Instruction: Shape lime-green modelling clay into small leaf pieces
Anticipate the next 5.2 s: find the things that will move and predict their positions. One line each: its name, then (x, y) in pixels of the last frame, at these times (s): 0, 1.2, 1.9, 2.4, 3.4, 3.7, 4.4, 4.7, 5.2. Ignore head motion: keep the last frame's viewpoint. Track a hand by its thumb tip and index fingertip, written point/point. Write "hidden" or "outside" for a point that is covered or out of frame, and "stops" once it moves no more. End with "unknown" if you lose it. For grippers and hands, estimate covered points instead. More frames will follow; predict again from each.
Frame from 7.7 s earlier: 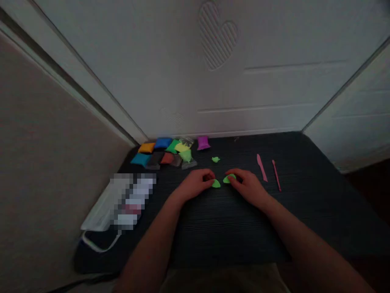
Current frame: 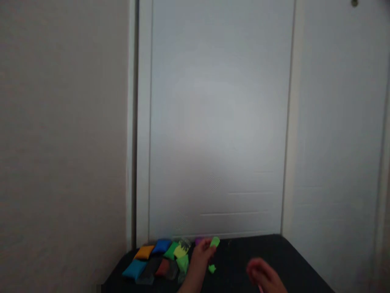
lime-green clay leaf piece: (214, 243) (222, 235) (222, 236) (222, 234) (223, 234) (225, 235) (224, 234) stops
left hand: (218, 246)/(216, 246) (218, 236)/(219, 231) (218, 239)/(219, 231) (217, 241)/(218, 233) (220, 242)/(222, 237) (222, 244)/(224, 236) (220, 242)/(222, 235) stops

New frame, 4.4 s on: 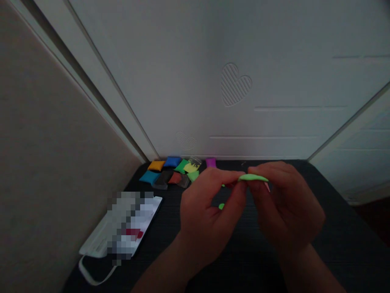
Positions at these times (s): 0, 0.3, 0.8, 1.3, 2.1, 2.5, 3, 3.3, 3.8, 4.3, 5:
lime-green clay leaf piece: (253, 178) (254, 176) (256, 173) (250, 173) (243, 174) (241, 175) (238, 174) (242, 177) (247, 181) (256, 181) (250, 173)
left hand: (241, 190)/(248, 179) (242, 189)/(249, 178) (242, 189)/(253, 176) (239, 185)/(244, 173) (236, 180)/(244, 172) (232, 180)/(241, 171) (232, 179)/(238, 170) (235, 177)/(243, 172) (240, 185)/(245, 175) (246, 188)/(252, 181) (242, 184)/(247, 173)
right hand: (249, 183)/(251, 171) (252, 183)/(251, 175) (252, 181)/(251, 173) (249, 182)/(246, 174) (244, 185)/(238, 174) (243, 188)/(238, 179) (242, 189)/(236, 185) (248, 185)/(246, 171) (252, 187)/(252, 175) (258, 185)/(257, 173) (252, 178)/(252, 171)

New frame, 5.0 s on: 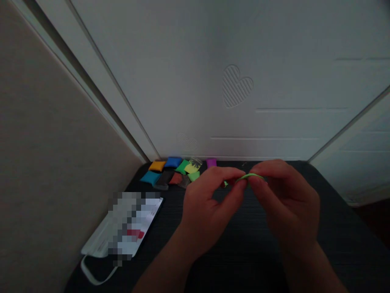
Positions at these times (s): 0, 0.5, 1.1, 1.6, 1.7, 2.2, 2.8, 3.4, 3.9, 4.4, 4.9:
lime-green clay leaf piece: (250, 176) (241, 176) (237, 177) (245, 186) (246, 186) (248, 187) (246, 190) (239, 185) (245, 185) stops
left hand: (242, 187)/(247, 176) (235, 184)/(236, 175) (230, 185)/(219, 162) (235, 192)/(224, 170) (234, 193)/(225, 171) (234, 194)/(222, 171) (238, 197)/(227, 164) (236, 193)/(220, 157) (237, 193)/(224, 164) (239, 196)/(227, 173) (236, 195)/(235, 180)
right hand: (252, 181)/(252, 175) (251, 181)/(250, 170) (249, 191)/(249, 177) (249, 197)/(248, 181) (249, 199)/(249, 182) (249, 198)/(249, 181) (246, 201)/(244, 189) (249, 194)/(248, 181) (249, 196)/(250, 182) (249, 196)/(250, 183) (250, 196)/(254, 187)

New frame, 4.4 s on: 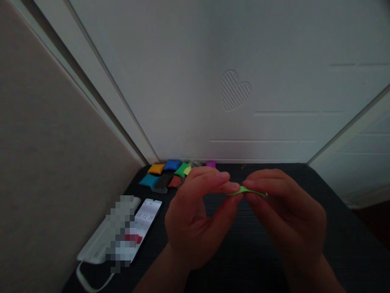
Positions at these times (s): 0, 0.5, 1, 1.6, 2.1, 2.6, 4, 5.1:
lime-green clay leaf piece: (244, 190) (243, 191) (244, 189) (246, 183) (245, 177) (243, 176) (236, 169) (234, 170)
left hand: (238, 200)/(226, 178) (235, 199)/(234, 184) (231, 196)/(231, 185) (228, 192)/(214, 176) (232, 186)/(215, 159) (232, 182)/(217, 157) (236, 178)/(233, 173) (235, 178)/(236, 173)
right hand: (248, 200)/(249, 187) (249, 200)/(253, 191) (249, 200)/(258, 182) (251, 192)/(253, 182) (251, 184)/(249, 182) (251, 182)/(247, 181) (243, 179)/(240, 173) (243, 178)/(240, 172)

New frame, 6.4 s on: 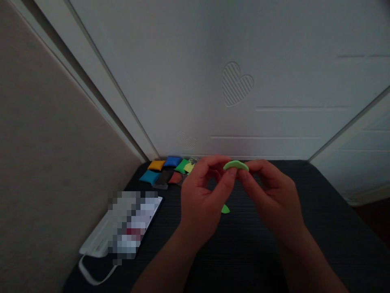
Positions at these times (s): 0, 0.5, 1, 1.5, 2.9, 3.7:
lime-green clay leaf piece: (236, 165) (236, 167) (240, 171) stops
left hand: (233, 172)/(233, 163) (232, 173)/(231, 165) (234, 176)/(234, 167) (236, 174)/(239, 168) (233, 177)/(225, 157) (234, 174)/(219, 153)
right hand: (240, 175)/(236, 172) (238, 179)/(234, 175) (236, 180)/(229, 177) (235, 179)/(229, 176) (248, 172)/(248, 168) (249, 174)/(249, 170)

